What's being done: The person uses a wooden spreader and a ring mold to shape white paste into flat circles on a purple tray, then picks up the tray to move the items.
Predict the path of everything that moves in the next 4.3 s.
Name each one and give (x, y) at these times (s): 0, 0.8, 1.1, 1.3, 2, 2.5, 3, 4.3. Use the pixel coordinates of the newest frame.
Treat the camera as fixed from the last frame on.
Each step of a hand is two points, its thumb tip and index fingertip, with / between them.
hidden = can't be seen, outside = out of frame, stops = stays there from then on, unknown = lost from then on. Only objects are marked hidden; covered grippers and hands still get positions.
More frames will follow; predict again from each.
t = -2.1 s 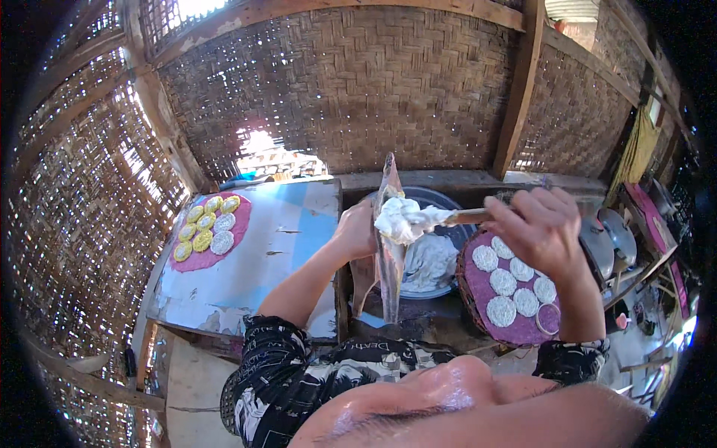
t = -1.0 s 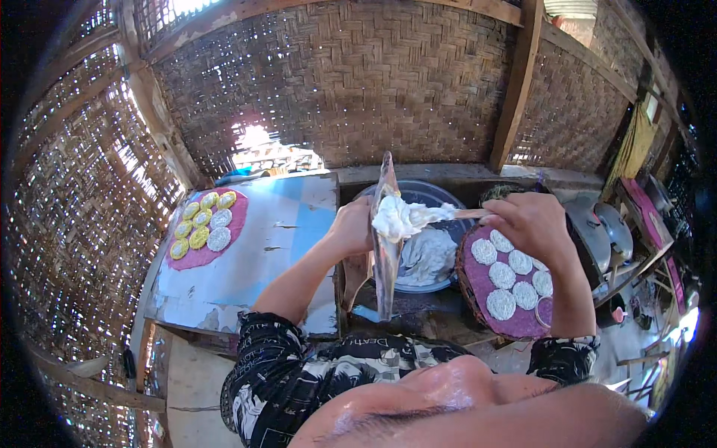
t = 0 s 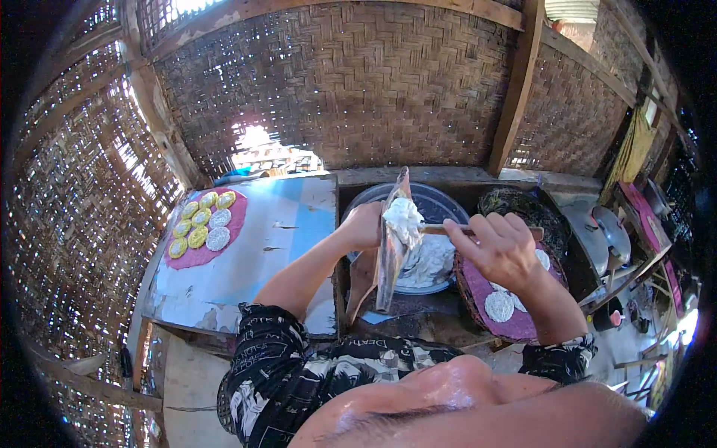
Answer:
wooden spreader stick: (443, 230) (442, 228) (455, 174) (433, 202) (451, 178) (432, 185) (434, 237) hidden
wooden press body with metal cylinder: (393, 233) (392, 233) (399, 197) (387, 182) (406, 194) (373, 190) (242, 196) (466, 242)
wooden plunger with white piston: (361, 280) (359, 278) (383, 254) (386, 237) (414, 240) (394, 245) (317, 238) (542, 271)
left hand: (400, 235)/(395, 215) (398, 235)/(398, 216) (405, 200)/(399, 176) (397, 184)/(395, 166) (397, 177)/(406, 172) (379, 177)/(388, 163) (261, 195)/(270, 182) (468, 273)/(485, 248)
right hand: (474, 239)/(461, 224) (476, 238)/(462, 223) (496, 215)/(500, 201) (466, 235)/(472, 224) (472, 216)/(480, 205) (460, 220)/(468, 209) (452, 240)/(457, 237) (524, 286)/(564, 248)

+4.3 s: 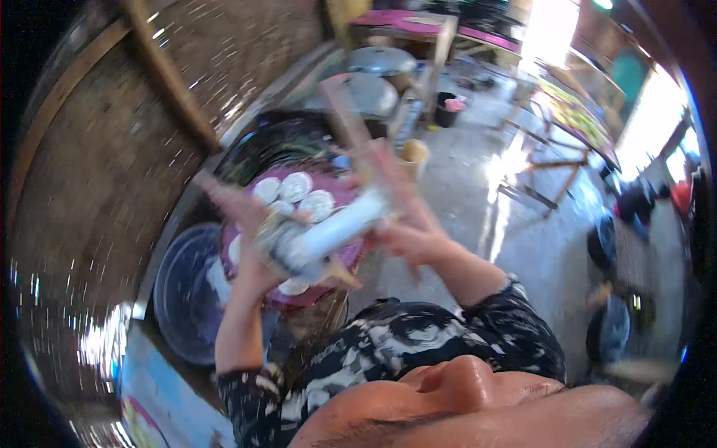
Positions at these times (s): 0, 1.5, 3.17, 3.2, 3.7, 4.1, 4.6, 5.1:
wooden press body with metal cylinder: (278, 237) (340, 213) (313, 226) (314, 225) (309, 178) (231, 235) (322, 210) (317, 220)
wooden plunger with white piston: (375, 196) (356, 152) (299, 209) (300, 207) (313, 156) (235, 221) (321, 187) (308, 204)
left hand: (311, 258)/(299, 221) (259, 184)/(241, 126) (228, 191)/(252, 198) (229, 190)/(253, 197) (284, 201)/(284, 172) (245, 229)/(243, 216) (213, 176)/(236, 149) (219, 193)/(237, 172)
right hand: (373, 231)/(375, 149) (397, 155)/(381, 220) (363, 214)/(364, 217) (362, 213)/(363, 215) (356, 190)/(347, 182) (324, 217)/(312, 228) (368, 175)/(369, 205) (357, 194)/(374, 216)

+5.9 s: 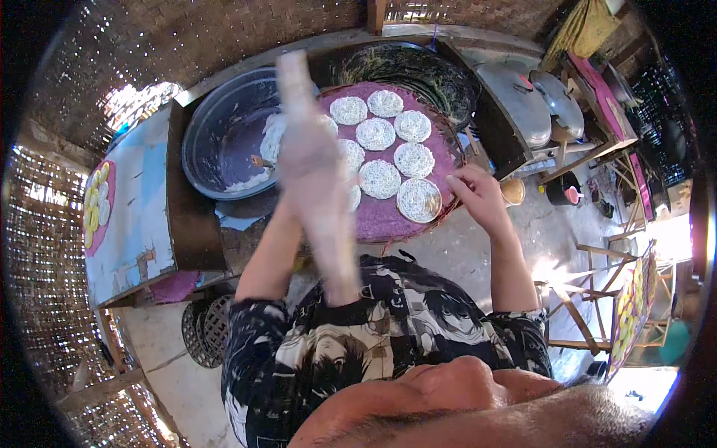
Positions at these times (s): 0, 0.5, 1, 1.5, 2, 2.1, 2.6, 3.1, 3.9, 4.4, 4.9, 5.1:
wooden press body with metal cylinder: (308, 185) (230, 282) (236, 271) (244, 265) (274, 228) (271, 225) (255, 212) (261, 226) stops
wooden plunger with white piston: (317, 174) (204, 272) (213, 262) (246, 253) (284, 217) (281, 215) (273, 213) stops
ring mold: (419, 200) (419, 201) (425, 197) (488, 193) (361, 235) (351, 232) (323, 226) (323, 238) stops
purple mat with white paste circles: (383, 159) (383, 159) (383, 159) (383, 159) (383, 159) (383, 159) (383, 159) (383, 159) (371, 155) (369, 151) (168, 151) (149, 160)
left hand: (330, 167)/(333, 155) (204, 260)/(216, 254) (217, 253)/(226, 250) (258, 265)/(253, 253) (280, 236)/(269, 231) (276, 232)/(265, 231) (250, 221)/(237, 214) (283, 145)/(283, 140) (301, 120)/(292, 126) (296, 89)/(293, 93) (111, 149)/(114, 151) (103, 165)/(106, 169)
right hand: (452, 186)/(448, 180) (444, 193)/(450, 194) (447, 188)/(453, 188) (505, 202)/(511, 205) (395, 240)/(397, 232) (386, 242)/(388, 237) (351, 228)/(346, 233) (481, 173)/(480, 172) (440, 169)/(444, 148) (461, 161)/(451, 128) (228, 110)/(214, 87) (187, 117)/(176, 101)

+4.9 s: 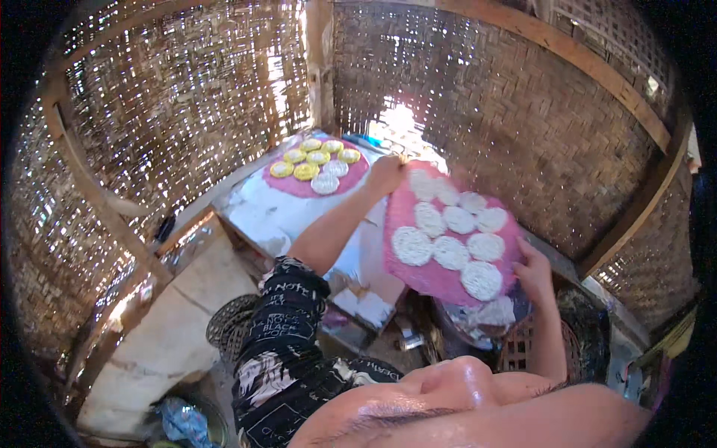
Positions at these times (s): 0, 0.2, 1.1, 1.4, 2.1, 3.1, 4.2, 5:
wooden plunger with white piston: (440, 338) (440, 338) (440, 338) (440, 338) (440, 338) (440, 338) (438, 337) (411, 338)
ring mold: (456, 385) (456, 385) (456, 385) (456, 385) (456, 385) (456, 385) (450, 378) (517, 397)
purple mat with white paste circles: (451, 235) (405, 206) (386, 191) stops
plain purple mat: (309, 292) (309, 292) (309, 292) (310, 290) (270, 309) (525, 356) (546, 369) (546, 369)
left hand: (406, 168)/(402, 169) (366, 157)/(362, 160) (244, 276)/(238, 280) (287, 292)/(272, 293) (305, 290)/(289, 267) (407, 333)/(401, 300) (399, 336)/(392, 317) (398, 348)/(396, 334)
right hand: (516, 266)/(519, 240) (465, 222)/(465, 200) (489, 284)/(497, 257) (512, 338)/(520, 313) (422, 399)/(449, 360) (559, 385)/(570, 380) (446, 394)/(444, 386) (514, 422)/(516, 410)

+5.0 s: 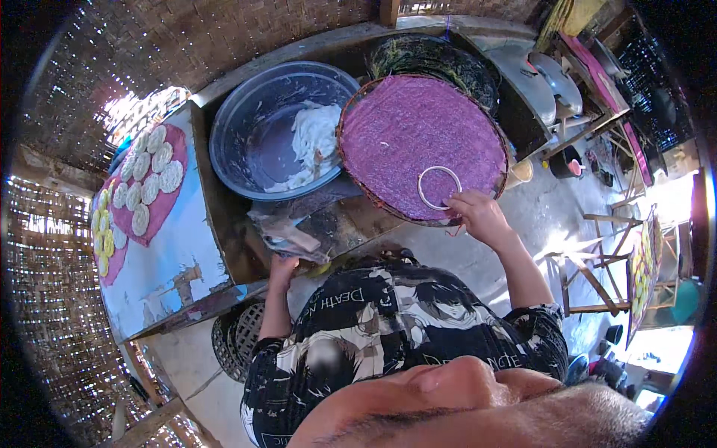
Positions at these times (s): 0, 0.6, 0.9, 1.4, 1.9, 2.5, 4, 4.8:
wooden press body with metal cylinder: (287, 243) (392, 150) (438, 166) (447, 173) (440, 161) (423, 159) (379, 150) (228, 125)
wooden plunger with white piston: (296, 236) (418, 132) (461, 148) (457, 156) (449, 146) (434, 148) (540, 114) (449, 76)
left hand: (300, 253)/(289, 242) (395, 165)/(380, 137) (357, 66)/(408, 59) (356, 101)/(394, 96) (347, 91)/(383, 92) (326, 87)/(371, 85) (403, 166)/(391, 123) (189, 94)/(180, 65)
right hand: (463, 213)/(452, 201) (468, 172)/(424, 196) (502, 163)/(475, 192) (495, 165)/(490, 196) (488, 159)/(492, 182) (474, 165)/(473, 179) (621, 142)/(631, 134) (550, 79)/(559, 71)

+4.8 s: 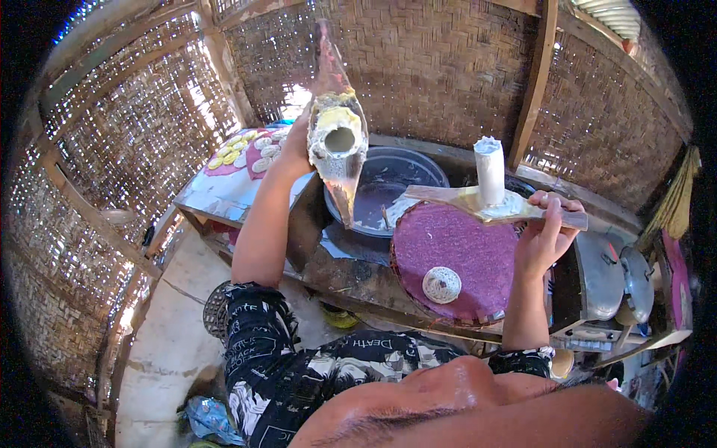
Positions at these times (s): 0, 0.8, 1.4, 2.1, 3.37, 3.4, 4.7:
wooden spreader stick: (385, 216) (385, 216) (385, 216) hidden (394, 200) (395, 199) (369, 172)
wooden press body with metal cylinder: (338, 139) (333, 126) (268, 137) (286, 150) (286, 182) (286, 183) (335, 182)
wooden plunger with white piston: (493, 197) (466, 140) (314, 174) (319, 191) (306, 193) (306, 193) (316, 201)
left hand: (331, 113)/(337, 99) (333, 113)/(362, 115) (275, 146)/(286, 144) (296, 168)/(301, 163) (290, 186)/(301, 176) (290, 188)/(302, 176) (339, 187)/(349, 166)
right hand: (553, 203)/(569, 201) (522, 163)/(534, 168) (382, 200)/(387, 192) (342, 206)/(338, 194) (416, 202)/(419, 205) (416, 203)/(420, 206) (408, 191)/(412, 184)

